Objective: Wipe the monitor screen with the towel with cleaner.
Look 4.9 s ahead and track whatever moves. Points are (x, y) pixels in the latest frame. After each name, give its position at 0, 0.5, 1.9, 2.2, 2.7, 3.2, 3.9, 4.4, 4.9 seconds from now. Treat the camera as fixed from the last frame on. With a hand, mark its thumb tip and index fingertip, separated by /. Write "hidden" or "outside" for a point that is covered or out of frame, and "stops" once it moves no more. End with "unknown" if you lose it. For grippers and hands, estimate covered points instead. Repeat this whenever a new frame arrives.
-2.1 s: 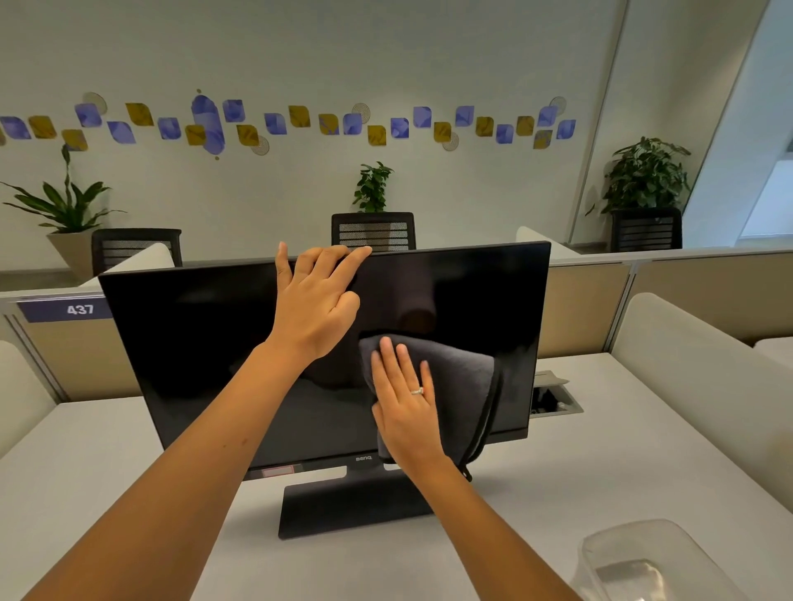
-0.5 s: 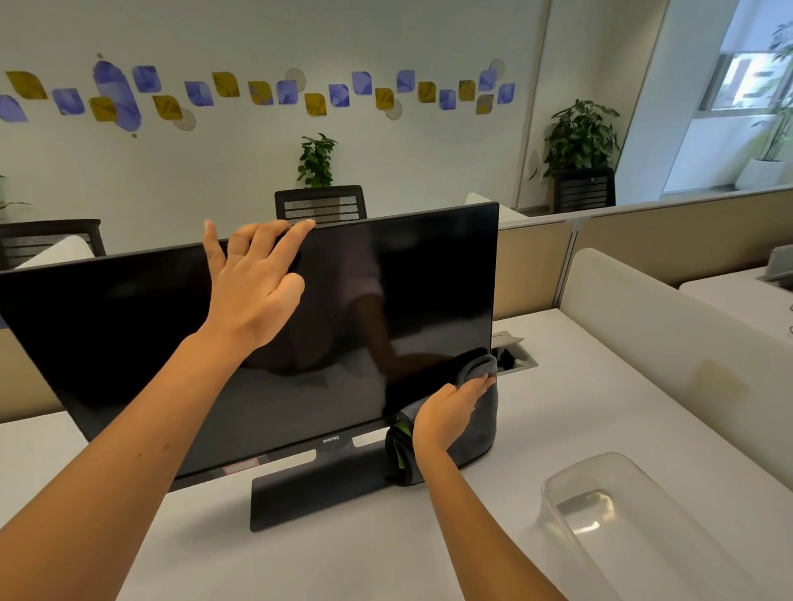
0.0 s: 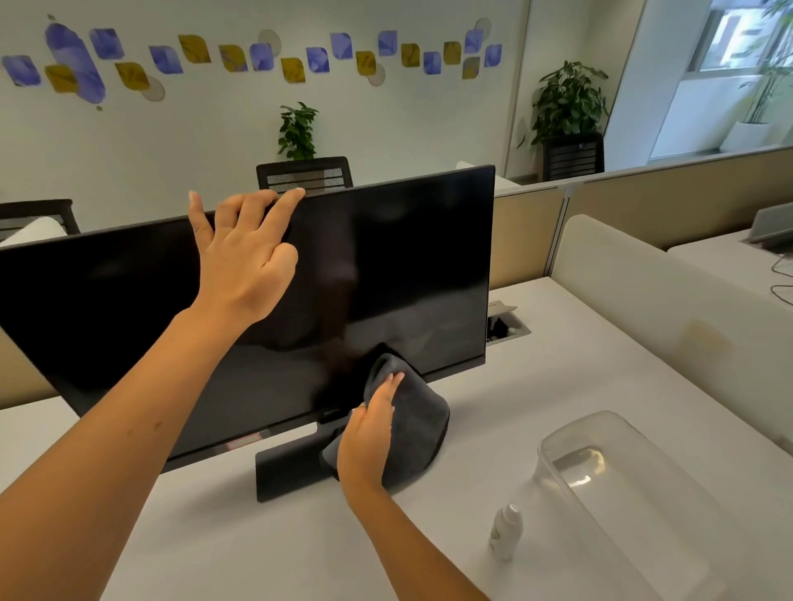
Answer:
gray microfiber towel: hidden (445, 388) (406, 365) (364, 322) (345, 406) (339, 328) (262, 421) (217, 326) (165, 389)
left hand: (273, 243)/(292, 190) (273, 242)/(292, 190) (95, 262)/(112, 219) (57, 273)/(77, 226) (28, 290)/(20, 220) (59, 390)/(27, 351) (49, 409)/(62, 376) (57, 415)/(79, 377) (34, 421)/(73, 386)

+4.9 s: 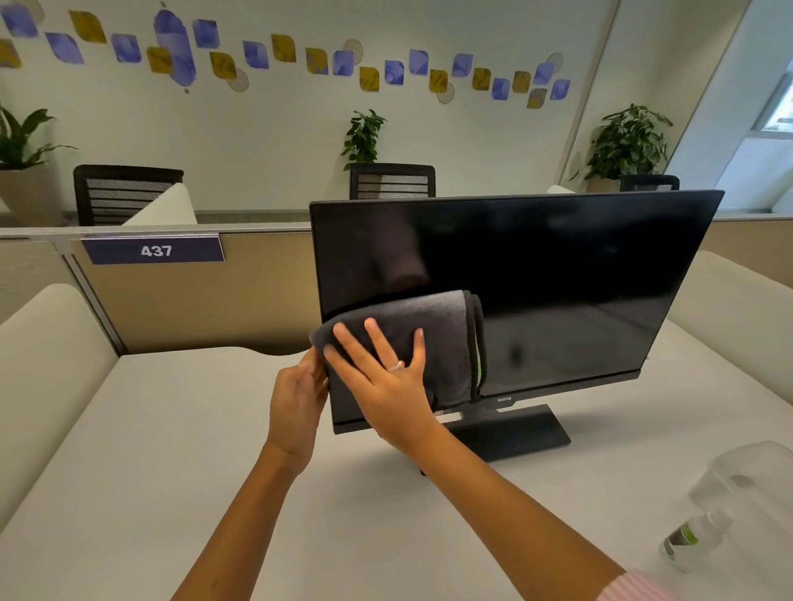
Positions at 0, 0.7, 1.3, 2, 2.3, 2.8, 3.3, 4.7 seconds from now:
gray microfiber towel: (406, 351) (476, 420) (406, 435) (522, 430) (540, 413) (423, 426) (480, 387) (415, 292)
left hand: (310, 359)/(330, 334) (316, 371)/(331, 343) (316, 369)/(337, 346) (326, 366)/(338, 341) (327, 367)/(339, 341) (334, 365)/(341, 343) (328, 366)/(338, 339) (268, 310)/(323, 299)
right hand: (351, 370)/(332, 340) (425, 424)/(414, 399) (344, 449)/(338, 425) (495, 408)/(492, 388) (540, 378)/(541, 361) (392, 405)/(395, 384) (494, 334)/(502, 321) (369, 254)/(366, 226)

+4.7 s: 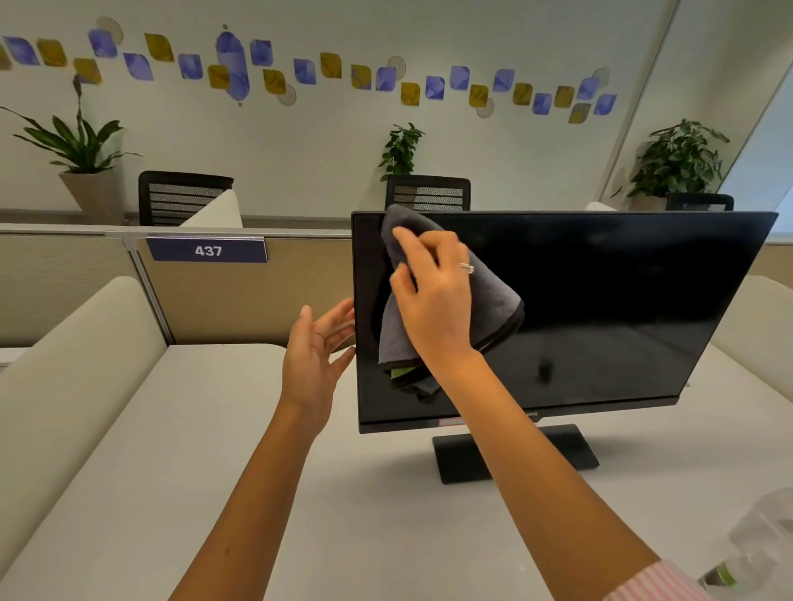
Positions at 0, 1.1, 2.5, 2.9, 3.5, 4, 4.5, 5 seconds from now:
gray microfiber towel: (446, 300) (447, 320) (565, 322) (514, 305) (511, 425) (619, 426) (625, 441) (658, 310)
left hand: (308, 309)/(358, 302) (321, 303)/(360, 294) (372, 254)/(382, 202) (381, 255)/(380, 206) (383, 257)/(380, 210) (387, 257)/(382, 210) stops
right hand: (404, 262)/(403, 236) (459, 272)/(465, 245) (592, 272)/(600, 251) (463, 271)/(457, 244) (548, 352)/(538, 343) (636, 347)/(600, 368) (648, 351)/(618, 360) (660, 272)/(688, 261)

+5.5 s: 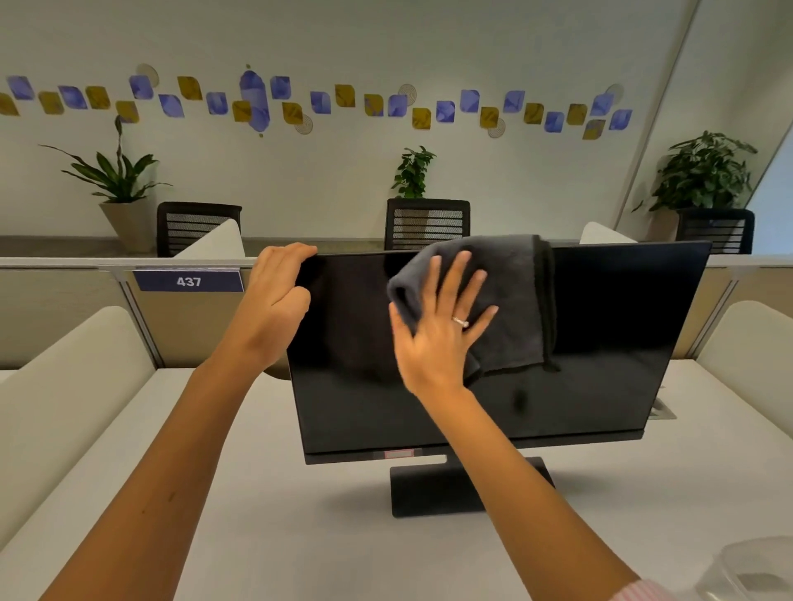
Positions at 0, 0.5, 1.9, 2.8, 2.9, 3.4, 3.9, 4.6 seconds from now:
gray microfiber towel: (481, 305) (371, 381) (395, 418) (473, 316) (439, 315) (360, 373) (392, 458) (533, 471)
left hand: (301, 291)/(316, 253) (288, 293)/(313, 253) (291, 292)/(311, 252) (289, 289)/(311, 251) (285, 289)/(310, 250) (281, 289)/(307, 251) (287, 291)/(307, 252) (363, 294)/(360, 243)
right hand: (396, 300)/(441, 259) (320, 437)/(307, 381) (347, 445)/(348, 392) (425, 285)/(478, 241) (372, 295)/(417, 243) (291, 395)/(309, 333) (345, 512)/(345, 440) (505, 445)/(552, 421)

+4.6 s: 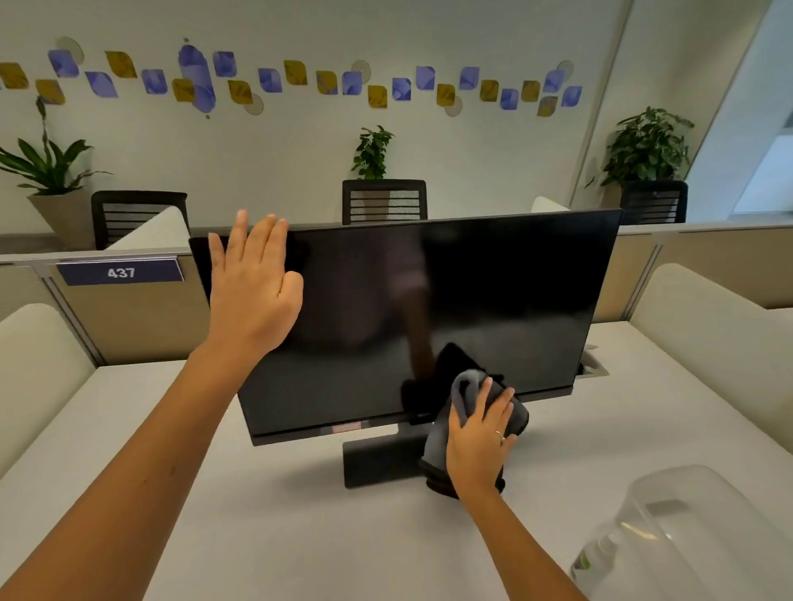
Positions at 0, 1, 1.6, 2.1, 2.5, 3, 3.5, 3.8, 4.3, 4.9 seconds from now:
gray microfiber towel: (471, 431) (465, 352) (534, 360) (503, 288) (551, 273) (544, 370) (505, 402) (439, 418) (321, 442) (278, 445)
left hand: (285, 271)/(281, 219) (379, 253)/(380, 214) (377, 252)/(381, 216) (377, 252)/(381, 217) (379, 254)/(383, 217) (376, 256)/(382, 217) (313, 281)/(312, 223) (232, 355)/(200, 304) (226, 406)/(243, 381) (202, 393)/(242, 393)
right hand: (446, 410)/(488, 384) (407, 398)/(419, 344) (524, 317)/(559, 314) (445, 271)/(474, 227) (541, 238)/(578, 211) (555, 335)/(589, 341) (461, 378)/(503, 371) (391, 394)/(438, 382) (248, 480)/(285, 425) (221, 451)/(254, 409)

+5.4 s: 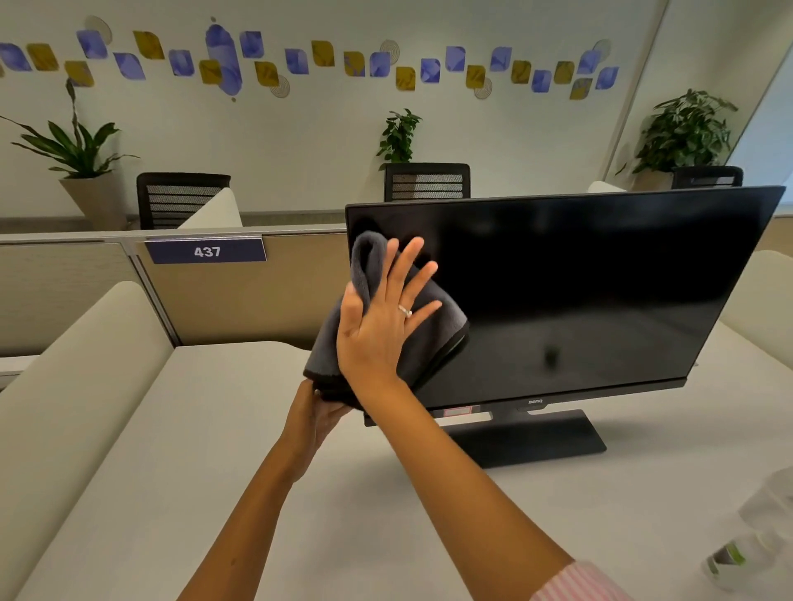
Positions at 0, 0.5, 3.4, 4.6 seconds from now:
gray microfiber towel: (387, 325) (399, 268) (663, 413) (488, 423)
left hand: (333, 384)/(353, 376) (332, 385)/(362, 378) (399, 377)/(361, 369) (366, 358)/(352, 350)
right hand: (357, 280)/(404, 242) (426, 209)/(480, 175) (649, 380)/(621, 388) (457, 453)/(449, 399)

